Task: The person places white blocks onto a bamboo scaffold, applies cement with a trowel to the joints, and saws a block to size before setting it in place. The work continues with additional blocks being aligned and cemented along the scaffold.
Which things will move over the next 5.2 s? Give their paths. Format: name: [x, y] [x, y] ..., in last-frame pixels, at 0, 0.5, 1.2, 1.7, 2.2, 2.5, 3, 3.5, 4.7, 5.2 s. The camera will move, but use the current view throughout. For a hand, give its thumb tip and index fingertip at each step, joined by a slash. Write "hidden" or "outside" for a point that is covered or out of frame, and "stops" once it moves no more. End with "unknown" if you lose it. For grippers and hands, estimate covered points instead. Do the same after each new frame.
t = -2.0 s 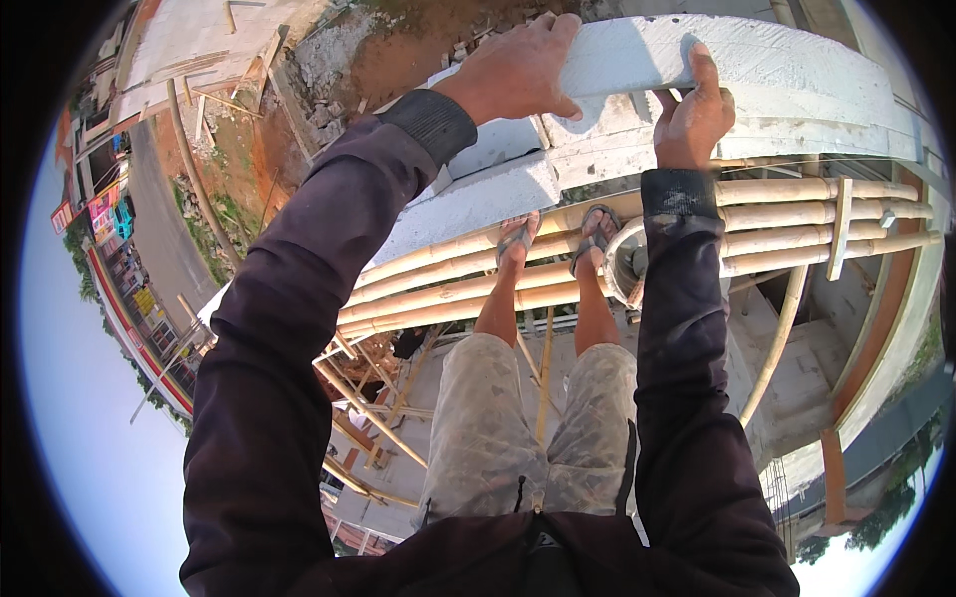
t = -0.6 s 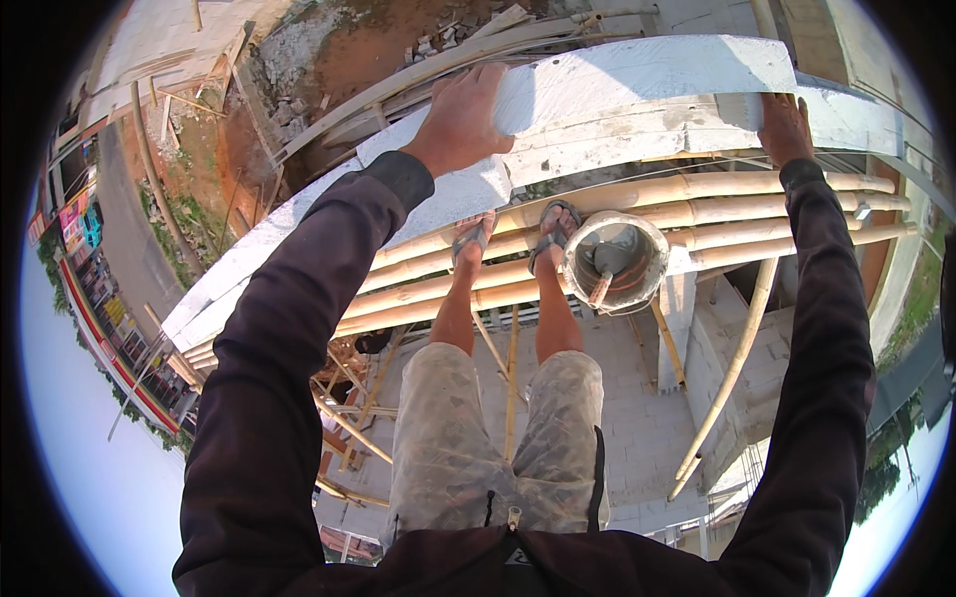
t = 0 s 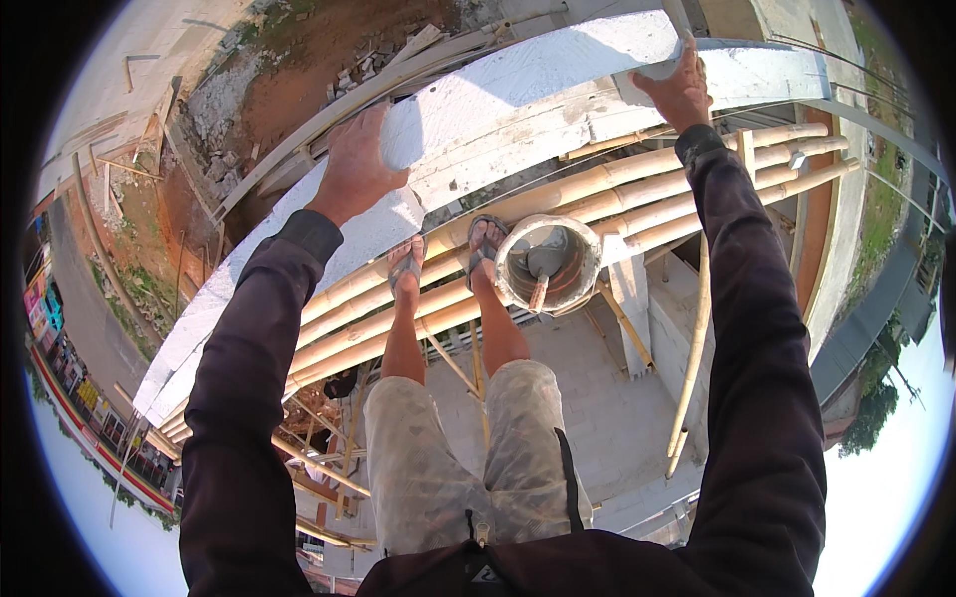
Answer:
long white block: [523, 84] [532, 89] [470, 121] [434, 142] [472, 124] [496, 116] [503, 93] stops
wedge-shaped white block: [729, 78] [750, 75] [709, 76] [706, 76] [742, 71] [755, 74] [753, 78] [668, 105] [562, 138] [605, 135]
left hand: [403, 169]/[385, 105] [403, 173]/[391, 110] [358, 172]/[341, 143] [304, 217]/[297, 189] [308, 222]/[299, 182] [328, 213]/[317, 168] [337, 209]/[324, 165] [345, 202]/[331, 160] [389, 186]/[368, 120] [433, 205]/[452, 148]
right hand: [632, 72]/[686, 32] [678, 73]/[705, 49] [622, 62]/[645, 44] [618, 59]/[644, 41] [696, 67]/[732, 82] [685, 59]/[721, 87] [684, 85]/[718, 104] [568, 126]/[621, 143] [497, 158]/[534, 165] [541, 140]/[554, 146]

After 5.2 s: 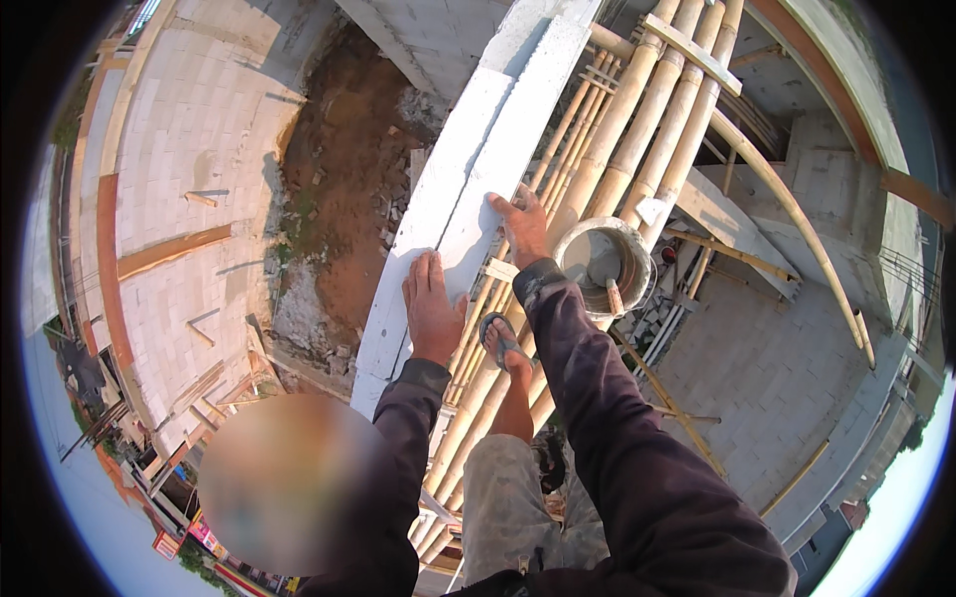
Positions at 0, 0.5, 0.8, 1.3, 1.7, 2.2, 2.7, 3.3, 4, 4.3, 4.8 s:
wedge-shaped white block: [505, 157] [508, 158] [528, 152] [527, 121] [663, 207] [656, 276] [368, 483] outside [529, 593] outside outside
left hand: [459, 298]/[435, 254] [489, 278]/[455, 238] [508, 221]/[460, 198] [512, 212]/[466, 177] [663, 240]/[616, 223] [674, 330]/[626, 266] [395, 579]/[371, 472] outside outside/[522, 588] outside outside
right hand: [490, 195]/[516, 186] [508, 187]/[523, 181] [532, 171]/[529, 163] [562, 167]/[554, 163] [684, 206]/[652, 199] [692, 251]/[635, 245] [634, 332]/[614, 325] [681, 226]/[681, 224] [380, 407]/[377, 396] [454, 592]/outside outside

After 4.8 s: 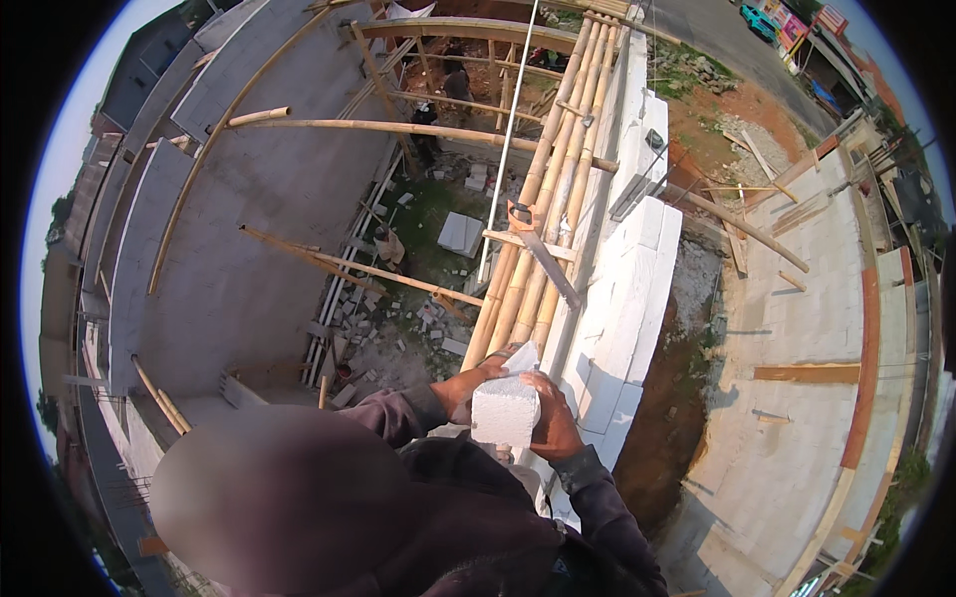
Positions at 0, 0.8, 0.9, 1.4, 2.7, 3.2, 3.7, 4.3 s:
wedge-shaped white block: [508, 400] [572, 305] [562, 289] [529, 246] [561, 169] [695, 186] [724, 348] [675, 536]
hand saw with orange handle: [541, 254] [541, 254] [541, 254] [534, 255] [674, 163] [678, 415] [613, 480] [477, 484]
left hand: [503, 369]/[516, 375] [572, 326]/[560, 272] [565, 318]/[548, 267] [537, 261]/[507, 234] [568, 187]/[545, 153] [687, 213]/[686, 161] [744, 324]/[754, 281] [682, 538]/[719, 526]
right hand: [508, 436]/[527, 378] [572, 328]/[579, 281] [583, 313]/[581, 283] [560, 295]/[570, 293] [707, 189]/[699, 195] [746, 426]/[734, 423] [615, 476]/[610, 470] [485, 468]/[489, 472]

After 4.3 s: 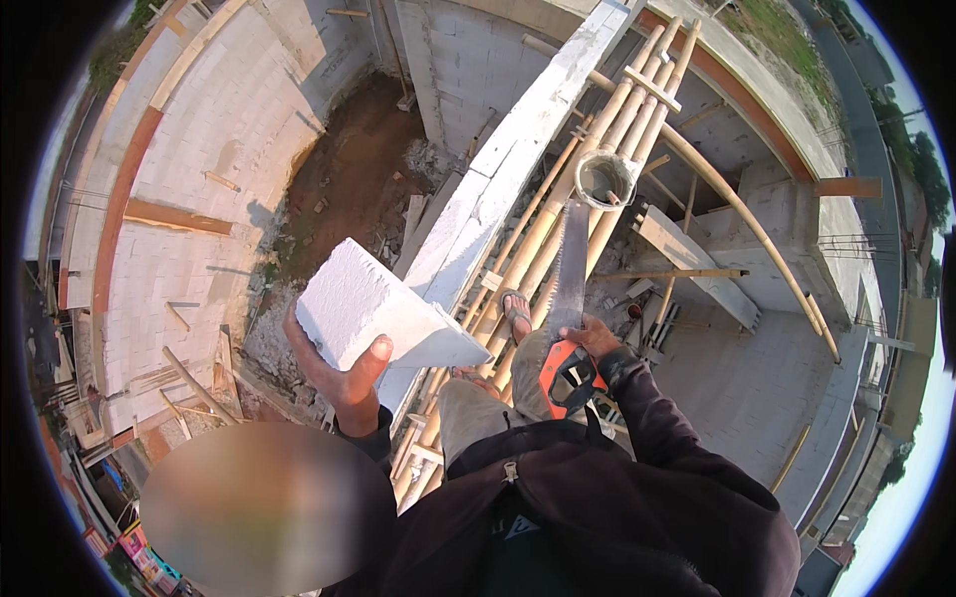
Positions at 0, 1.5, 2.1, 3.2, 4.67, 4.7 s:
wedge-shaped white block: [381, 316] outside [586, 4] [564, 57] stops
hand saw with orange handle: [569, 298] [710, 205] [691, 103] [612, 52] [581, 35] [585, 38]
left hand: [377, 337]/[307, 288] outside outside [528, 22]/[524, 31] [528, 22]/[515, 33] [528, 23]/[516, 34]
right hand: [563, 335]/[557, 320] [720, 221]/[719, 229] [714, 119]/[711, 119] [656, 48]/[646, 42] [613, 33]/[603, 27] [619, 34]/[609, 27]

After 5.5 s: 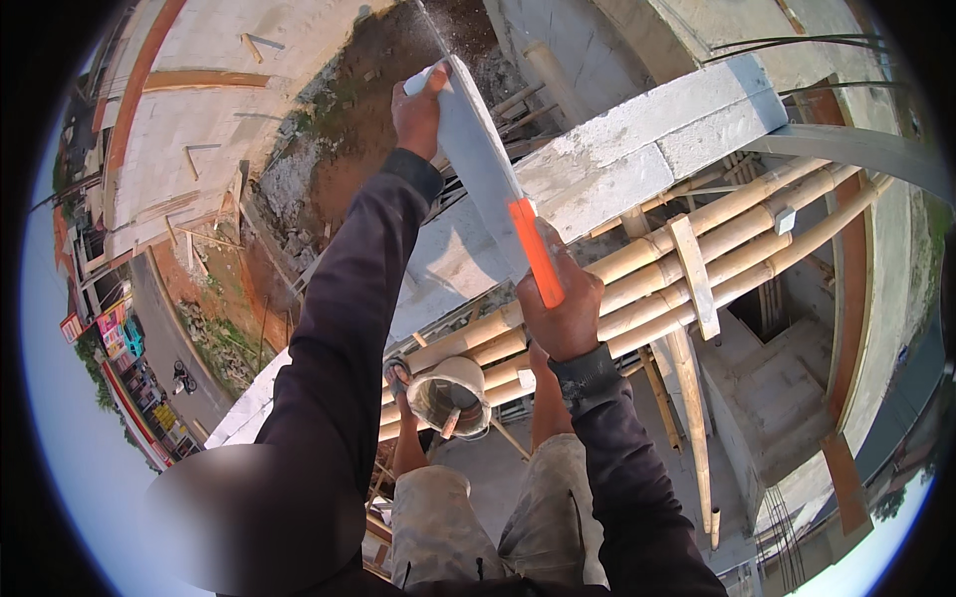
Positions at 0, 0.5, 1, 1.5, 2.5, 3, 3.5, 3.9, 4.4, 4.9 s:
wedge-shaped white block: [478, 161] [481, 171] [483, 178] [476, 161] [469, 166] [480, 179] [490, 187] [478, 174] [499, 187] [499, 191]
hand saw with orange handle: [500, 164] [518, 207] [532, 227] [493, 140] [489, 120] [508, 153] [533, 189] [508, 127] [531, 103] [538, 139]
left hand: [444, 68]/[427, 81] [443, 70]/[425, 82] [441, 68]/[425, 82] [453, 97]/[435, 106] [467, 111]/[458, 113] [472, 110]/[461, 112] [475, 111]/[465, 112] [476, 110]/[468, 109] [490, 107]/[475, 103] [493, 108]/[477, 108]
right hand: [538, 293]/[543, 256] [548, 335]/[560, 282] [566, 356]/[573, 291] [524, 251]/[535, 192] [530, 247]/[542, 199] [549, 293]/[560, 236] [566, 308]/[577, 246] [552, 251]/[558, 199] [554, 178]/[562, 150] [577, 249]/[579, 204]

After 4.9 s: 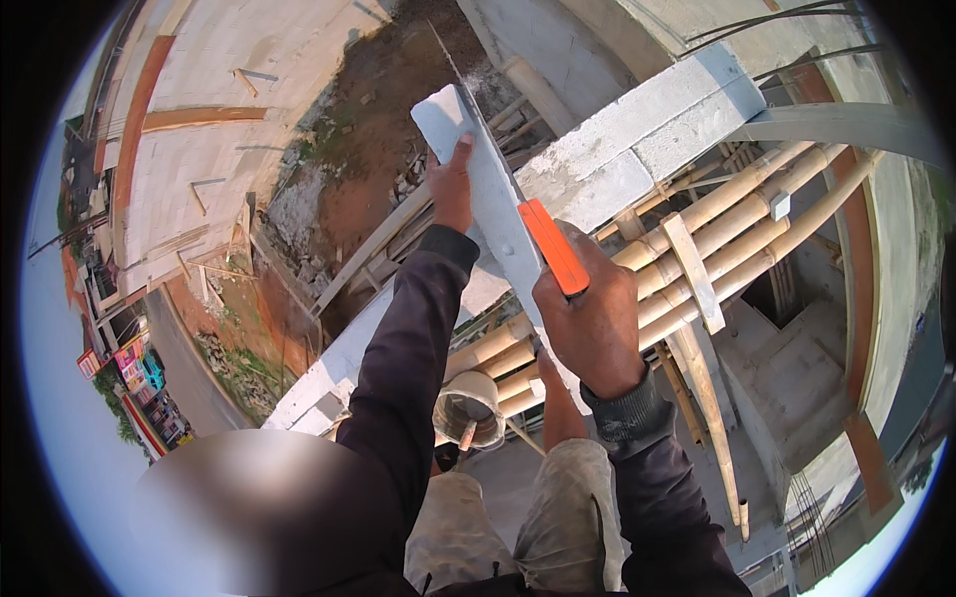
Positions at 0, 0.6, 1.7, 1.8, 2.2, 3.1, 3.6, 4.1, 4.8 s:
wedge-shaped white block: [493, 209] [495, 227] [499, 217] [493, 222] [520, 169] [584, 188] [533, 235] [533, 235] hidden
hand saw with orange handle: [505, 167] [648, 305] [683, 279] stops
trowel with wooden handle: [469, 428] [469, 428] [469, 428] [469, 428] [469, 428] [469, 428] [469, 428] [479, 405] [498, 409]
left hand: [470, 136]/[458, 135] [463, 137]/[456, 133] [438, 152]/[443, 140] [424, 157]/[429, 145] [377, 204]/[405, 175] [514, 313]/[523, 302] [317, 404]/[297, 382] [322, 395]/[298, 375] [311, 393]/[290, 374]
right hand: [547, 269]/[547, 226] [643, 480]/[661, 447] [572, 334]/[571, 287] [556, 334]/[567, 280] [669, 226]/[665, 161] [699, 142]/[672, 100] [625, 475]/[633, 469] [476, 421]/[491, 421] [490, 427]/[509, 422]

